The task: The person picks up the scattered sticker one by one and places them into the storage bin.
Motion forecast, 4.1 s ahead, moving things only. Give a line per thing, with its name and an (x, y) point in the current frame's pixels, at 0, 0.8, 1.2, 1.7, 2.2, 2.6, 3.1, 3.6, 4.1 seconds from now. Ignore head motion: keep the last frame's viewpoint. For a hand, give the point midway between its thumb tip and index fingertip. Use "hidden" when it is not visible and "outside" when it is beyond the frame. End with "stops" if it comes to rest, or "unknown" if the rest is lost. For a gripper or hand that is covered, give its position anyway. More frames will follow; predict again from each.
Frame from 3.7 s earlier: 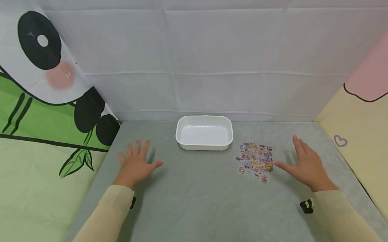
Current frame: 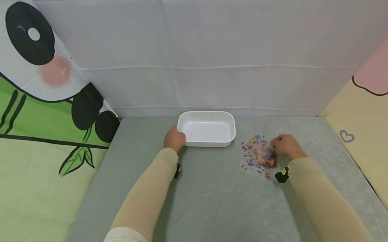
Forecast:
clear sheet with sparse small stickers: (259, 146) (260, 133) (257, 126) (245, 126) (228, 129) (222, 130) (218, 130) (212, 131) (206, 131)
right hand: (267, 142) (268, 127) (266, 121) (253, 120) (237, 123) (231, 125) (225, 128) (226, 131) (228, 130)

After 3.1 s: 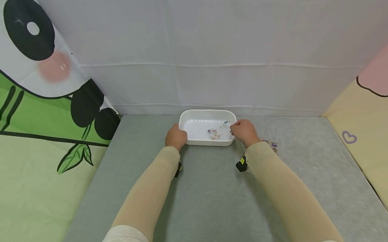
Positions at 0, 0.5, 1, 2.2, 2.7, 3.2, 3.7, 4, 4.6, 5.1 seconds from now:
clear sheet with sparse small stickers: (219, 131) (213, 132) (207, 131) stops
clear sheet with yellow and blue stickers: hidden hidden hidden (263, 150) (263, 150) (263, 150) (263, 150) (263, 150) (265, 146) (267, 143)
right hand: (227, 129) (228, 132) (229, 131) (262, 136) (270, 144) (267, 153) (267, 158) (269, 158) (272, 153) (274, 148)

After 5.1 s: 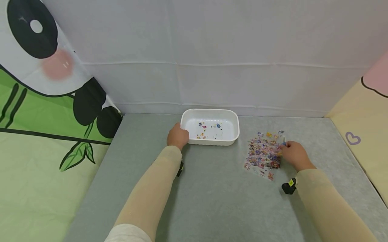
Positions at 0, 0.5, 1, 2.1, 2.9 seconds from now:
clear sheet with yellow and blue stickers: (270, 143) (270, 140) (271, 132) (245, 125) (230, 123)
right hand: (277, 149) (276, 146) (271, 141) (248, 132) (236, 128)

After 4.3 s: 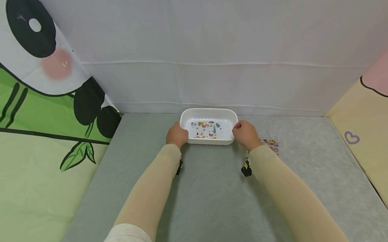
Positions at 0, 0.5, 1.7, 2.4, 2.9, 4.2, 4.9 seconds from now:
clear sheet with cartoon character stickers: hidden hidden (264, 150) (264, 150) (264, 150) (267, 149) (275, 148)
right hand: (230, 129) (237, 132) (267, 139) (279, 143) (271, 141) (269, 142) (280, 136)

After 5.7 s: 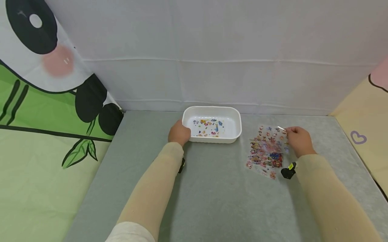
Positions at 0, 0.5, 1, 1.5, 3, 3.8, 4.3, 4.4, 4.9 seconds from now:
clear sheet with cartoon character stickers: (273, 138) (270, 133) (268, 131) (262, 129) (239, 124) (225, 125) (222, 126) (219, 127) (211, 128)
right hand: (281, 129) (279, 126) (276, 124) (271, 122) (247, 116) (233, 117) stops

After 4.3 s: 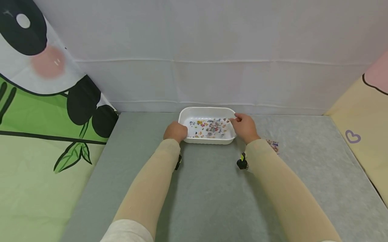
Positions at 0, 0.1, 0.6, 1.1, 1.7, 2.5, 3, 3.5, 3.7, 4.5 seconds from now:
clear sheet with cartoon character stickers: (218, 127) (215, 128) (207, 129) stops
right hand: (228, 117) (228, 116) (229, 119) (238, 119) (259, 124) (271, 139) (266, 144) (264, 146) (264, 146) (269, 145)

